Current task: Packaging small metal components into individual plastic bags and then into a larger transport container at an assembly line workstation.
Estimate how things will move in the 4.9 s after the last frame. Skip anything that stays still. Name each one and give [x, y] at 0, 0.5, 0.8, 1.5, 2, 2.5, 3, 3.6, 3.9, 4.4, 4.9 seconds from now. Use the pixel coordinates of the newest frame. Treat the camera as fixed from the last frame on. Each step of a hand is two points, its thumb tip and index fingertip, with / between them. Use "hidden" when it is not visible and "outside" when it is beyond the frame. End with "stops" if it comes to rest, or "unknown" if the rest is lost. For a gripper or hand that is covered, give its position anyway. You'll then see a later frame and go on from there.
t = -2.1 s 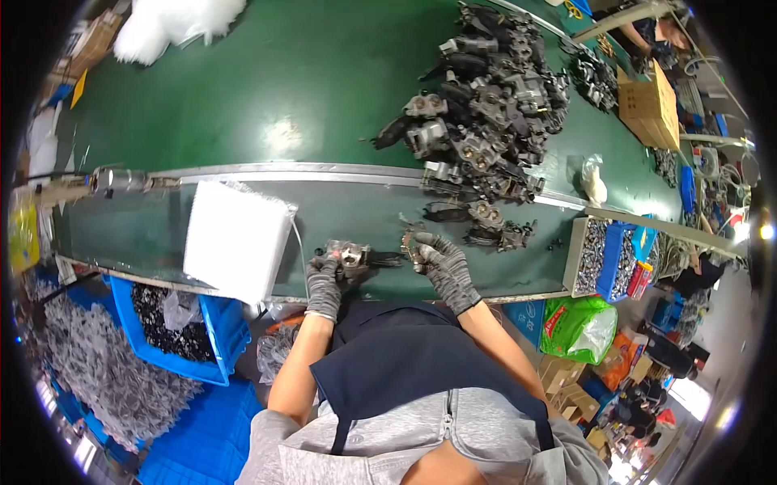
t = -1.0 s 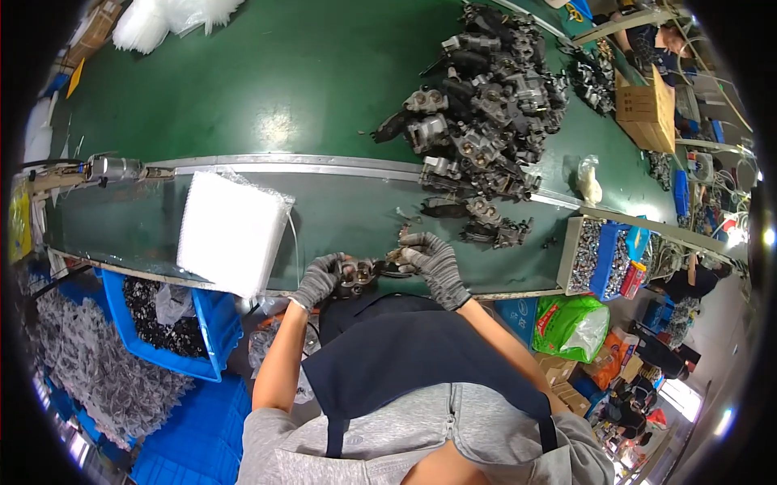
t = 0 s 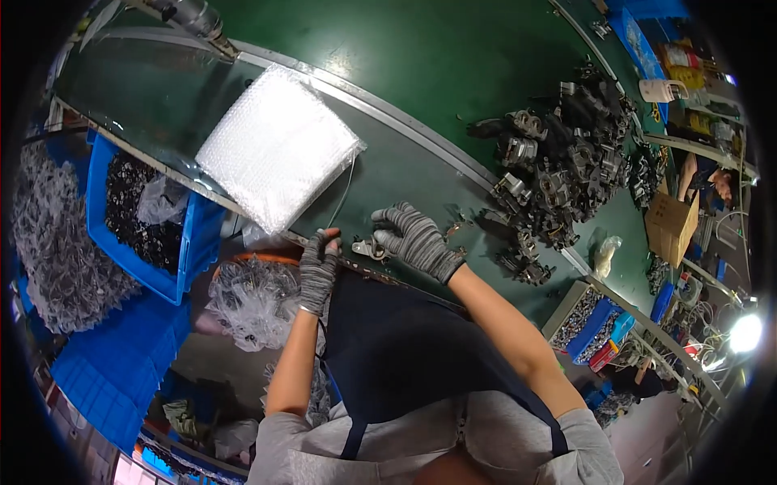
metal brake caliper with black bracket: [374, 247] [384, 244] [387, 242] [382, 246] [394, 230] [421, 249] [445, 265] [465, 281] [467, 273] [475, 273] [479, 269]
left hand: [336, 242]/[337, 232] [362, 277]/[370, 265] [367, 273]/[372, 261] [361, 256]/[348, 240] [383, 222]/[371, 201] [418, 246]/[418, 211] [446, 265]/[445, 219] [467, 277]/[464, 228] [472, 268]/[466, 221] [481, 265]/[475, 218] [484, 263]/[480, 216]
right hand: [382, 232]/[380, 220] [421, 256]/[423, 243] [409, 268]/[413, 254] [394, 264]/[390, 258] [442, 245]/[427, 234] [459, 233]/[456, 222] [461, 254]/[463, 237] [473, 254]/[475, 239] [478, 247]/[479, 231] [490, 242]/[490, 225] [494, 244]/[495, 227]

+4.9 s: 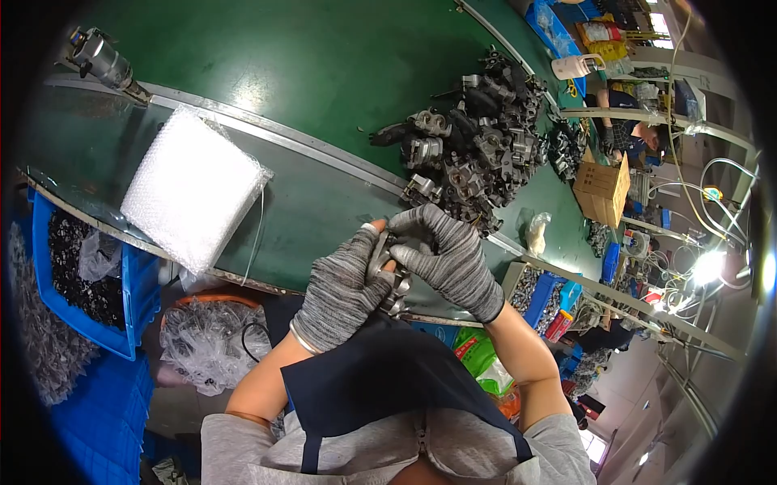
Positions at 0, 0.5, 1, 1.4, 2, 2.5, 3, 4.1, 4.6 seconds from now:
metal brake caliper with black bracket: [390, 274] [374, 255] [336, 260] [348, 261] [350, 257] [364, 333] [361, 343] [357, 351] [354, 350]
left hand: [394, 267]/[382, 223] [381, 253]/[370, 222] [309, 252]/[321, 248] [319, 256]/[326, 245] [331, 266]/[317, 238] [292, 306]/[335, 287] [336, 330]/[347, 315] [323, 347]/[328, 315] [317, 344]/[326, 315]
right hand: [400, 246]/[399, 230] [406, 233]/[405, 208] [390, 269]/[386, 255] [375, 275]/[379, 257] [366, 266]/[384, 233] [368, 305]/[369, 282] [363, 323]/[361, 288] [344, 335]/[345, 294] [350, 333]/[350, 302]

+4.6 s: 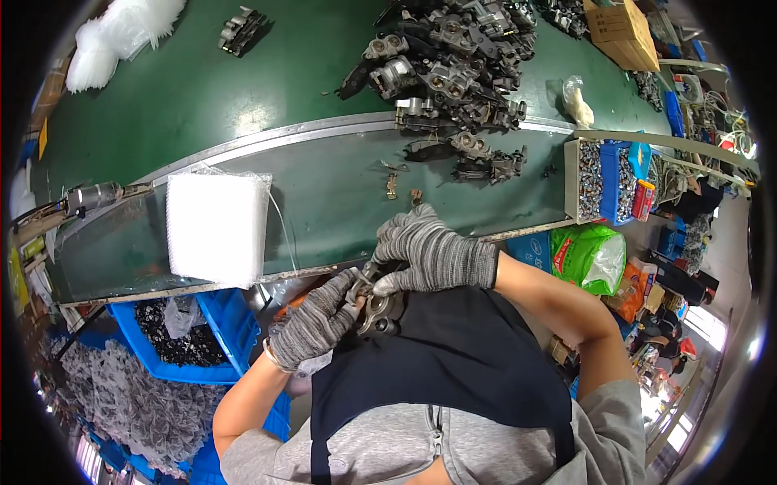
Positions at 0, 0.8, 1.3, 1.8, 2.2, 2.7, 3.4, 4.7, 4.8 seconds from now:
metal brake caliper with black bracket: [378, 301] [377, 281] [378, 284] [326, 153] [222, 97] [215, 94] [219, 77] stops
metal brake caliper with black bracket: [392, 78] [392, 78] [392, 78] [392, 78] [392, 78] [389, 76] [395, 152] [347, 233] [348, 236]
left hand: [358, 305]/[359, 273] [364, 275]/[380, 268] [375, 230]/[400, 249] [332, 153]/[334, 136] [216, 101]/[216, 85] [199, 88]/[199, 83] [321, 115]/[372, 122] [323, 218]/[358, 226] [322, 220]/[361, 228]
right hand: [379, 283]/[375, 253] [425, 264]/[412, 237] [397, 283]/[366, 270] [453, 156]/[437, 137] [455, 167]/[446, 157] [381, 98]/[383, 61] [404, 148]/[373, 125] [392, 188]/[386, 184] [408, 182]/[408, 168]

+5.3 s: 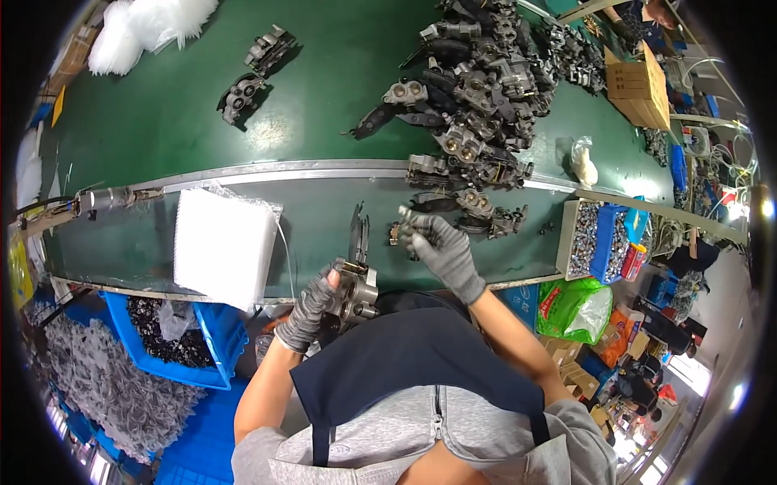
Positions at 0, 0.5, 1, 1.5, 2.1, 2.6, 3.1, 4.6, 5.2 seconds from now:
metal brake caliper with black bracket: [353, 289] [365, 307] [369, 315] [369, 326] [375, 322] [379, 325] [381, 325] [380, 332] [385, 321]
small metal spring clip: [407, 216] [381, 275] hidden hidden hidden hidden hidden hidden hidden
left hand: [326, 270]/[360, 271] [355, 268]/[383, 281] [375, 270]/[386, 288] [371, 257]/[388, 287] [378, 274]/[392, 293] [378, 278]/[394, 297] [382, 284]/[397, 296] [368, 329]/[375, 298] [368, 319]/[369, 296]
right hand: [413, 239]/[408, 228] [419, 294]/[400, 280] [419, 295]/[409, 281] [373, 308]/[369, 307] [413, 308]/[410, 286] [409, 314]/[404, 296] [415, 311]/[408, 299] [391, 322]/[395, 305] [417, 280]/[400, 275]

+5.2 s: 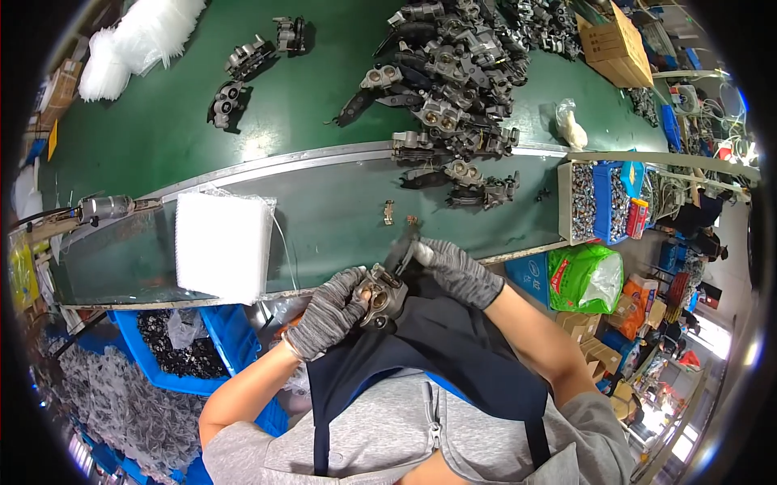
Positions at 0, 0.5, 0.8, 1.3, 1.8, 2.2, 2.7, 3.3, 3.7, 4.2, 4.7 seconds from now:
metal brake caliper with black bracket: [382, 292] [381, 296] [377, 300] [368, 303] [366, 299] [377, 283] [266, 134] [247, 127] stops
metal brake caliper with black bracket: [456, 172] [456, 172] [456, 172] [456, 172] [456, 172] [456, 172] [456, 172] [447, 173] [452, 180] [407, 173] [310, 234]
left hand: [367, 296]/[366, 273] [371, 272]/[389, 281] [374, 260]/[392, 283] [369, 251]/[391, 272] [371, 257]/[389, 268] [388, 283]/[400, 269] [265, 124]/[263, 113] [268, 141]/[254, 128] [411, 201]/[408, 186] [385, 174]/[416, 173] [280, 235]/[301, 213]
right hand: [412, 250]/[395, 249] [423, 272]/[415, 245] [414, 292]/[398, 275] [388, 303]/[383, 289] [390, 292]/[386, 279] [378, 276]/[383, 243] [437, 221]/[444, 201] [435, 198]/[440, 170] [461, 200]/[467, 171] [406, 233]/[409, 203] [414, 221]/[412, 211]

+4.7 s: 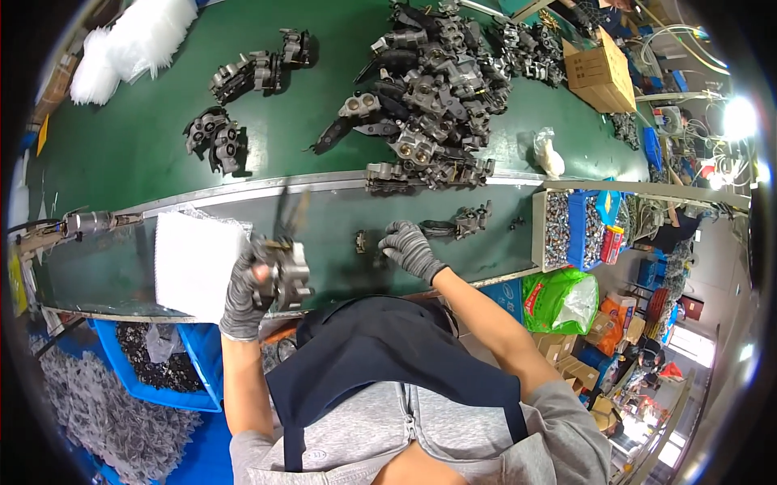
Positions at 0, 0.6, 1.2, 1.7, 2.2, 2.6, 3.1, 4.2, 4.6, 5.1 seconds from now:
metal brake caliper with black bracket: [282, 269] [343, 330] [339, 336] [341, 338] [344, 339] [342, 336] [340, 328] [280, 193] [257, 142] [267, 139]
small brass-coloured clip: [384, 247] [357, 306] hidden hidden hidden hidden hidden hidden hidden hidden
left hand: [254, 266]/[275, 243] [341, 291]/[358, 311] [331, 295]/[361, 313] [338, 296]/[355, 312] [342, 330]/[347, 310] [335, 329]/[335, 309] [337, 322]/[341, 305] [280, 191]/[278, 174] [253, 131]/[247, 129] [382, 175]/[367, 150]
right hand: [387, 248]/[384, 238] [385, 306]/[373, 297] [362, 320]/[356, 294] [360, 317]/[353, 289] [353, 322]/[348, 294] [371, 310]/[367, 276] [397, 320]/[381, 296] [430, 264]/[426, 243] [399, 270]/[397, 253] [396, 200]/[409, 186]

